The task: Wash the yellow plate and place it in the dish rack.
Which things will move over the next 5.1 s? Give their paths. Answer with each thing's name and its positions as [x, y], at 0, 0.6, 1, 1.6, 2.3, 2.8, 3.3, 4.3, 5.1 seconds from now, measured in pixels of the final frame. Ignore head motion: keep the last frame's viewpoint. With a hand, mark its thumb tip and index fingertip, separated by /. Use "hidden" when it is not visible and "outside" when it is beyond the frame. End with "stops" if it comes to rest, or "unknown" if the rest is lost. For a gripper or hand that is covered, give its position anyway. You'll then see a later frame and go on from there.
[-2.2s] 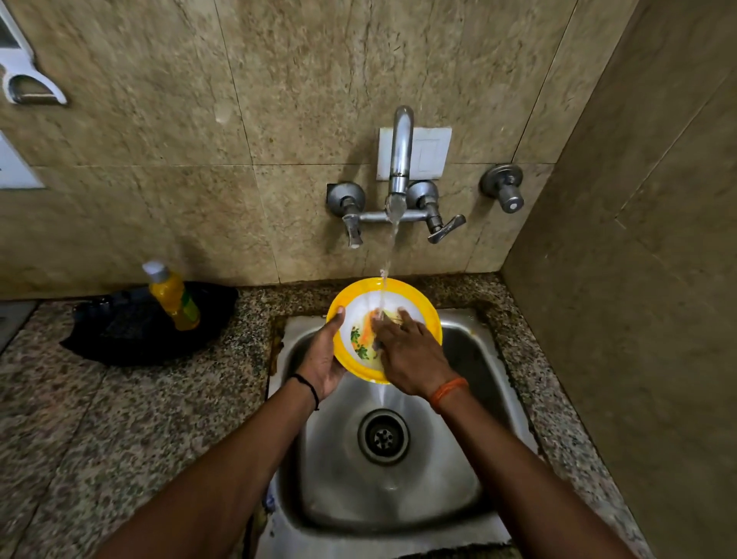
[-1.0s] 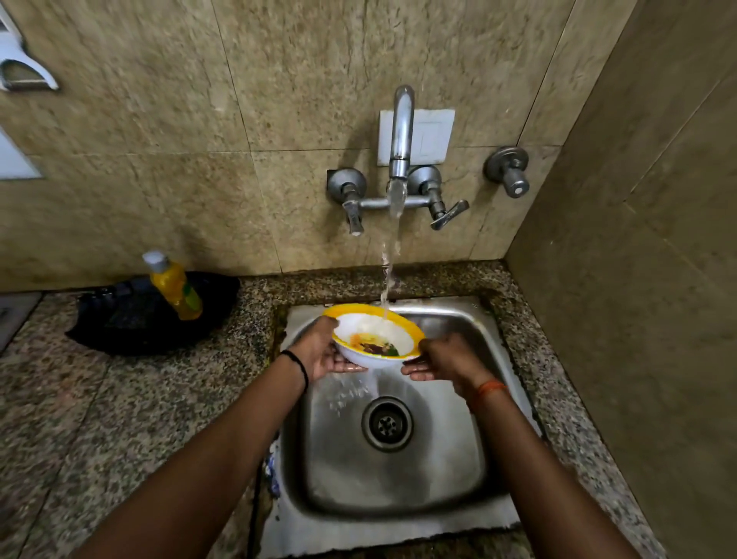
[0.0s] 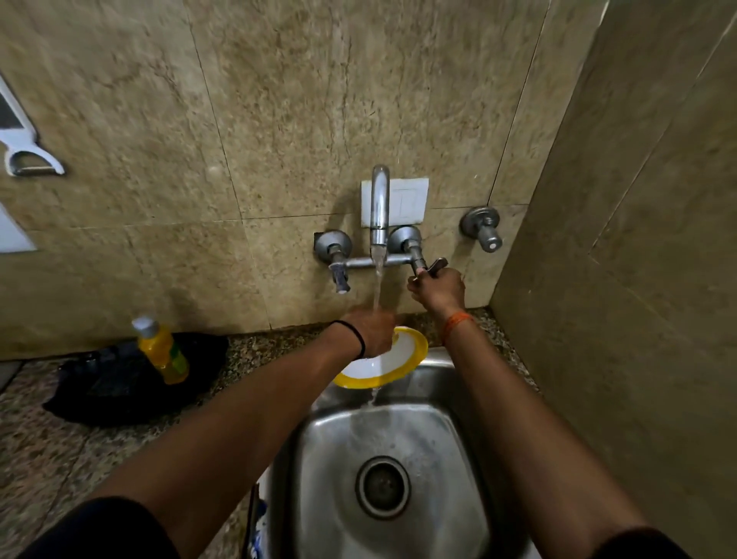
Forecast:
yellow-rimmed round plate with white underside: [382, 357] [377, 373] [374, 383] [380, 370] [364, 365] [220, 398] outside outside outside
right hand: [414, 269]/[414, 283] [369, 310]/[353, 302] [371, 274]/[371, 296] [414, 270]/[419, 273] [388, 350]/[382, 370] [270, 386]/[260, 382] outside outside outside

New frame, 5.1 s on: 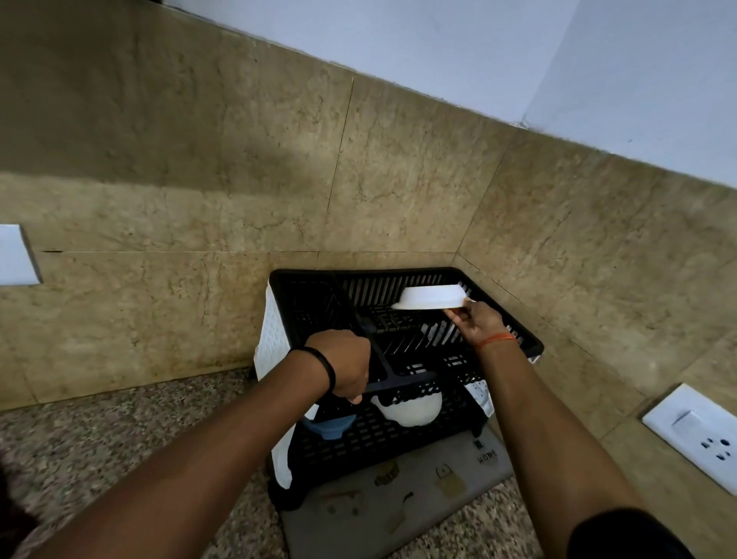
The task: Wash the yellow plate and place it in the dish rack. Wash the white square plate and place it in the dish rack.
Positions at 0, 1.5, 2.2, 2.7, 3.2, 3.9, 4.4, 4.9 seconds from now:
left hand: [361, 396]/[356, 376] outside outside unknown
right hand: [463, 305]/[461, 304] outside outside unknown

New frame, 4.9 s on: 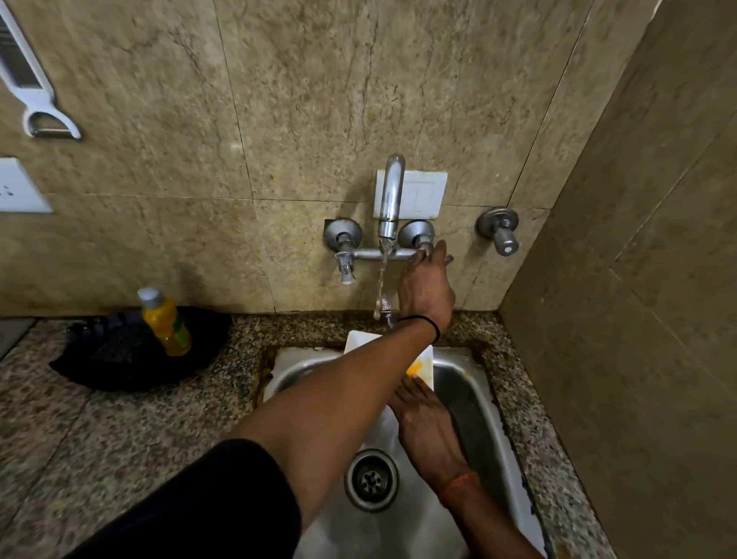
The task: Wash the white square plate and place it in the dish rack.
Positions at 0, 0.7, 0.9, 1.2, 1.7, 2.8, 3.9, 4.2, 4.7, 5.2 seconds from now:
white square plate: [409, 364] [390, 362] [401, 373] [376, 369] [365, 355] [371, 363] [378, 354] [385, 349] [368, 344] [372, 357]
left hand: [438, 276]/[439, 240] [352, 364]/[362, 369] [362, 374]/[372, 373] [337, 369]/[345, 370] [328, 363]/[333, 362] [333, 366]/[341, 366] [349, 367]/[354, 358] [352, 367]/[362, 358] [340, 363]/[344, 353] [341, 369]/[348, 363]
right hand: [406, 412]/[375, 390] [414, 404]/[383, 380] [356, 409]/[369, 370] [357, 406]/[388, 364] [357, 393]/[377, 351] [401, 372]/[412, 340] [396, 365]/[410, 324] [352, 397]/[359, 359] [382, 392]/[384, 348] [405, 405]/[389, 365]

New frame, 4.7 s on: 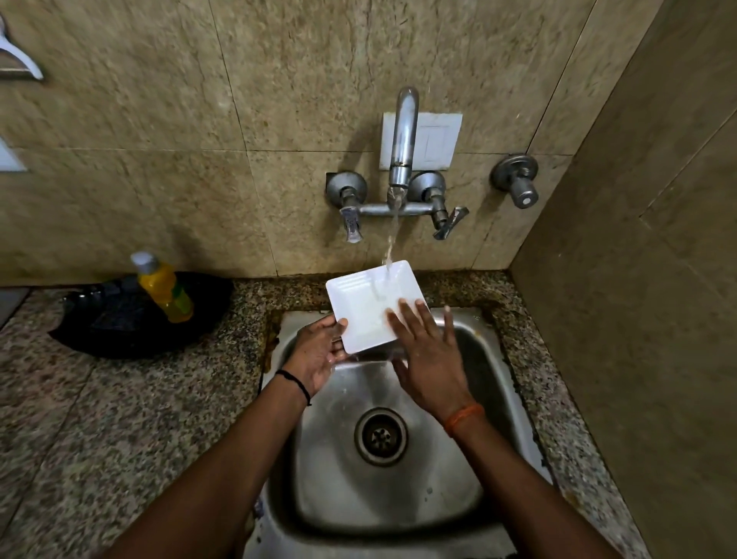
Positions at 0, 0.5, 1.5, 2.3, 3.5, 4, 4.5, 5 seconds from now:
white square plate: [377, 305] [381, 318] [384, 311] [391, 313] [380, 315] [388, 302] [386, 306] [411, 291]
left hand: [348, 325]/[352, 315] [350, 332]/[356, 325] [375, 292]/[368, 295] [375, 321]/[389, 310] [348, 318]/[353, 308] [355, 309]/[359, 299] [362, 303]/[370, 293] [373, 290]/[381, 281]
right hand: [393, 353]/[394, 309] [417, 366]/[399, 326] [409, 325]/[400, 318] [384, 289]/[377, 303] [385, 330]/[403, 297] [384, 325]/[387, 298] [375, 278]/[372, 269] [441, 232]/[445, 233]

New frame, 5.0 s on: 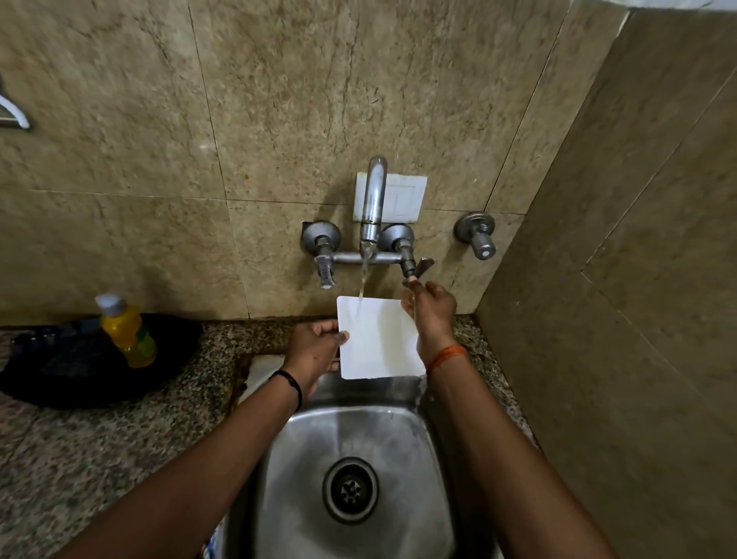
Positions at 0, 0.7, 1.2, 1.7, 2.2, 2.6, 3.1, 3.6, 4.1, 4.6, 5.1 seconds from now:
white square plate: [381, 337] [373, 346] [359, 369] [368, 377] [367, 378] [372, 360] [365, 354] [317, 346] [167, 365] outside outside
left hand: [345, 335]/[352, 326] [337, 345]/[343, 334] [336, 362]/[347, 352] [350, 348]/[350, 348] [349, 353]/[354, 352] [353, 331]/[376, 322] [339, 327]/[355, 316] [265, 347]/[267, 328] [109, 391]/[115, 368] outside outside
right hand: [409, 281]/[413, 281] [414, 267]/[395, 272] [358, 303]/[358, 324] [356, 321]/[345, 307] [390, 298]/[391, 301] [404, 267]/[405, 279] [396, 292]/[410, 277] [363, 359]/[357, 336] [210, 359]/[203, 339] outside outside

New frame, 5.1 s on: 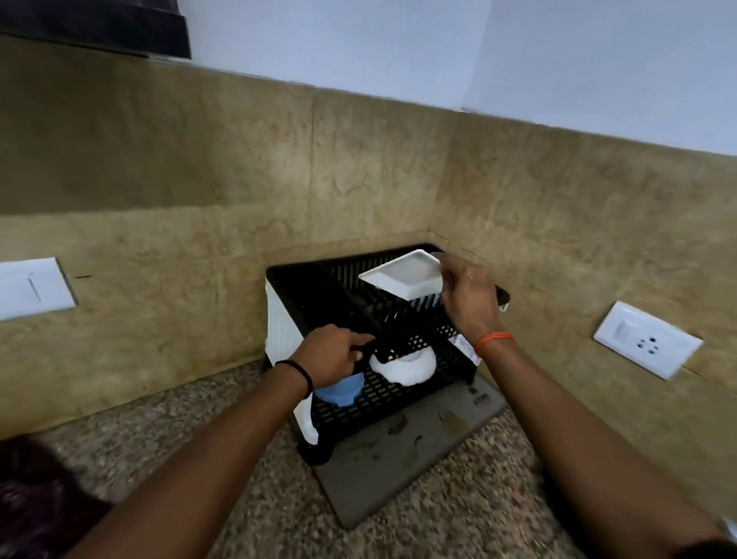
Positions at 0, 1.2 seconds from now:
white square plate: [404, 274] [359, 285]
right hand: [447, 273]/[432, 258] [384, 305]/[368, 276]

